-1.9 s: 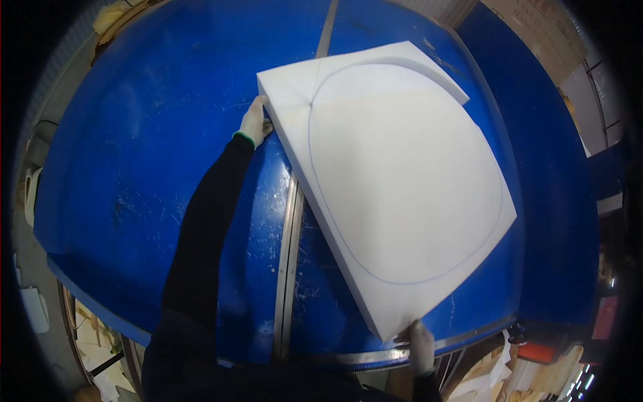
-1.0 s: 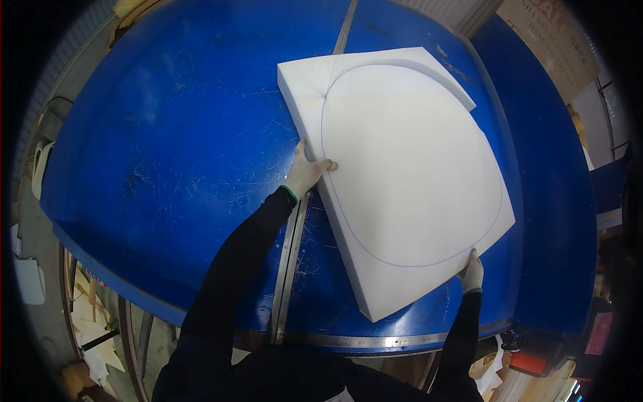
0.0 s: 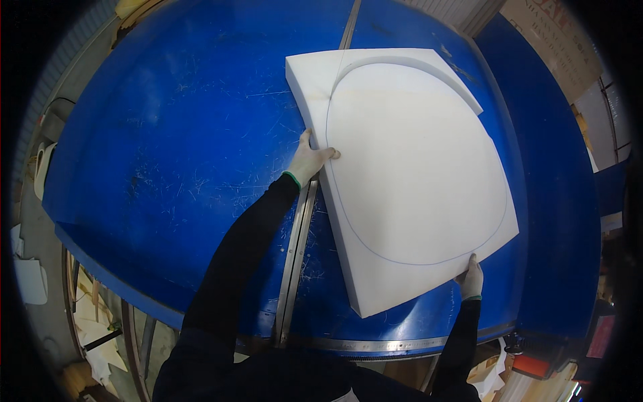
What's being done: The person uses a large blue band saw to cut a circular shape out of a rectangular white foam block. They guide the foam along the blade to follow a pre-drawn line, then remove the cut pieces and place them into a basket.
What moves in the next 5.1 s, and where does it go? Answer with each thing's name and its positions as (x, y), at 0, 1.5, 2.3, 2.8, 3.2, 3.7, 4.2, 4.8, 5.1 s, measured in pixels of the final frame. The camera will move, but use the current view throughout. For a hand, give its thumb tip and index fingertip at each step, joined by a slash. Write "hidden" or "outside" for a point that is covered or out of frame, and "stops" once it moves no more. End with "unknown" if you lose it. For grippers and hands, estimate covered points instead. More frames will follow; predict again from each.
white foam block with drawn outline: (406, 164) (408, 156) (409, 157) (407, 155) (406, 153) (406, 150) (409, 153) (407, 148) (408, 145)
left hand: (336, 155)/(309, 135) (336, 130)/(303, 126) (339, 167)/(322, 172) (335, 157)/(318, 160) (335, 148)/(317, 152) (334, 137)/(318, 144) (330, 182)/(306, 176) (327, 176)/(308, 175) (328, 169)/(308, 169)
right hand: (474, 254)/(464, 255) (467, 252)/(453, 256) (475, 247)/(469, 245) (473, 247)/(465, 247) (470, 247)/(462, 248) (465, 246)/(457, 248) (466, 244)/(453, 249) (462, 240)/(452, 241) (462, 237)/(451, 239)

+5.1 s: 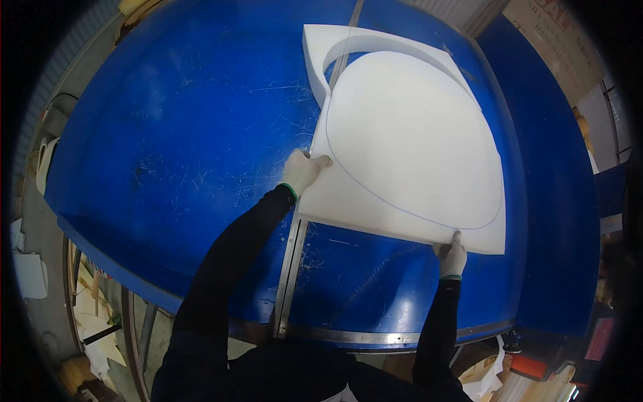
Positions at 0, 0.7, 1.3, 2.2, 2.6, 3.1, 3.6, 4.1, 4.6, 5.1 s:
white foam block with drawn outline: (407, 140) (406, 134) (414, 133) (408, 137) (403, 137) (403, 139) (409, 143) (409, 146) (409, 150) (412, 156)
left hand: (328, 161)/(310, 162) (329, 145)/(311, 145) (346, 173)/(325, 154) (339, 179)/(334, 180) (334, 176)/(331, 180) (329, 173)/(326, 178) (327, 167)/(324, 173) (321, 161)/(316, 169) (315, 153)/(311, 162) (311, 143)/(300, 153)
right hand: (460, 231)/(450, 233) (458, 223)/(446, 226) (479, 227)/(474, 238) (504, 226)/(498, 233) (502, 228)/(495, 235) (499, 234)/(492, 240) (497, 243)/(490, 249) (492, 254)/(485, 261) (484, 266)/(477, 273) (473, 282)/(466, 288)

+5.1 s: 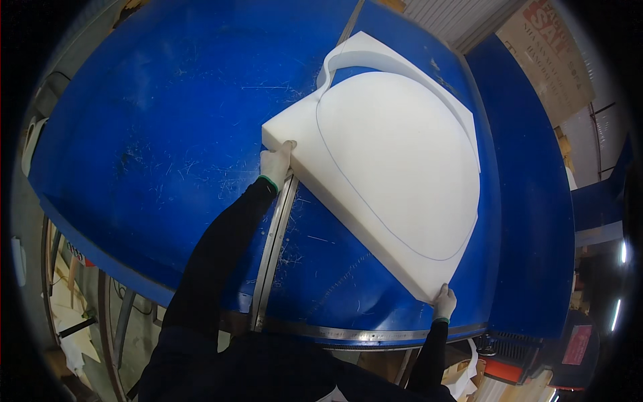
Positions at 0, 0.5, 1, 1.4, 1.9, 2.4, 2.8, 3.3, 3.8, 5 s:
white foam block with drawn outline: (390, 161) (390, 166) (392, 172) (389, 177) (385, 181) (387, 187) (388, 186) (388, 186) (386, 186) (383, 182)
left hand: (295, 143)/(283, 151) (291, 134)/(285, 142) (289, 123)/(286, 133) (289, 115)/(286, 125) (275, 122)/(272, 132) (307, 174)/(291, 162) (308, 172)/(294, 161) (306, 167)/(292, 158) (303, 158)/(291, 152) (298, 133)/(284, 131)
right hand: (446, 284)/(439, 290) (435, 294)/(427, 300) (419, 306)/(411, 313) (399, 317)/(390, 325) (410, 318)/(402, 323) (438, 273)/(427, 280) (438, 274)/(428, 280) (434, 275)/(424, 280) (428, 278)/(418, 285) (409, 282)/(397, 284)

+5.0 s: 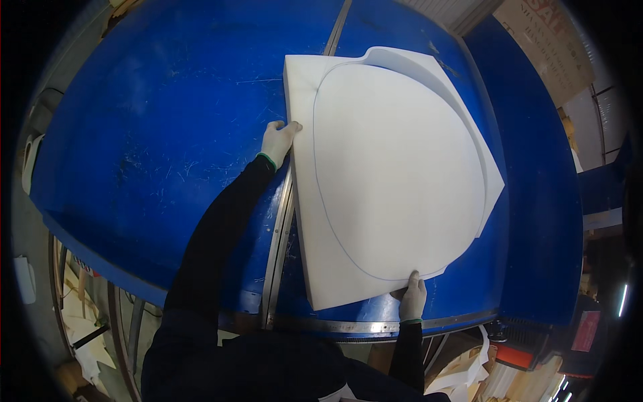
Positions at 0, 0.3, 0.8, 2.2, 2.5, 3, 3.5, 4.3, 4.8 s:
white foam block with drawn outline: (389, 171) (388, 168) (386, 163) (388, 162) (389, 160) (386, 153) (384, 145) (395, 145) (391, 151)
left hand: (297, 124)/(283, 123) (299, 117)/(285, 119) (297, 110)/(283, 113) (304, 170)/(288, 163) (304, 164)/(288, 158) (304, 154)/(290, 149) (304, 139)/(290, 140) (311, 141)/(293, 126) (315, 241)/(310, 244)
right hand: (419, 271)/(407, 274) (412, 271)/(399, 275) (404, 268)/(390, 275) (435, 251)/(431, 255) (434, 249)/(429, 255) (433, 243)/(428, 250) (431, 235)/(427, 242) (437, 235)/(433, 240) (467, 230)/(464, 237)

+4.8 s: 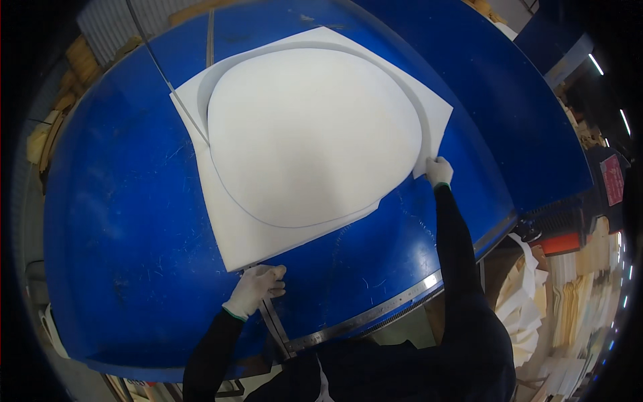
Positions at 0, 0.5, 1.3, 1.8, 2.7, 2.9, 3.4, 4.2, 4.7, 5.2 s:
white foam block with drawn outline: (309, 139) (299, 143) (289, 138) stops
left hand: (276, 268)/(279, 271) (259, 241)/(263, 253) (268, 235)/(274, 237) (268, 233)/(274, 232) (262, 229)/(268, 230) (260, 226)/(264, 229) (251, 223)/(258, 225) (241, 215)/(249, 217) (236, 207)/(245, 213) (228, 200)/(237, 206)
right hand: (426, 159)/(428, 166) (423, 159)/(420, 177) (412, 151)/(411, 159) (412, 149)/(412, 157) (412, 152)/(411, 159) (412, 154)/(412, 161) (411, 158)/(411, 166) (410, 161)/(410, 171) (410, 163)/(408, 176) (407, 170)/(404, 182)

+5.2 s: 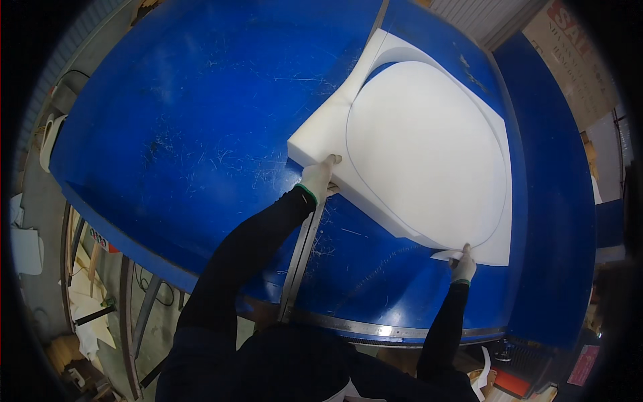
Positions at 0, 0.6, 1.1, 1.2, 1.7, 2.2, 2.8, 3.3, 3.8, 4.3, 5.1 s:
white foam block with drawn outline: (416, 152) (418, 154) (418, 157) (418, 156) (418, 154) (437, 156) (429, 157) (424, 160) (420, 163) (424, 165) (429, 170)
left hand: (340, 156)/(335, 166) (338, 142)/(333, 154) (337, 132)/(332, 144) (337, 131)/(332, 144) (337, 135)/(332, 144) (341, 150)/(331, 159) (387, 185)/(353, 175) (383, 183)/(357, 175) (372, 182)/(357, 171) (379, 176)/(351, 165) (374, 170)/(344, 160)
right hand: (469, 243)/(460, 249) (463, 246)/(455, 253) (456, 251)/(450, 256) (456, 251)/(450, 256) (457, 250)/(451, 251) (468, 255)/(464, 270) (500, 216)/(514, 222) (500, 214)/(510, 221) (496, 218)/(509, 225) (495, 228)/(508, 235) (494, 243)/(494, 260)

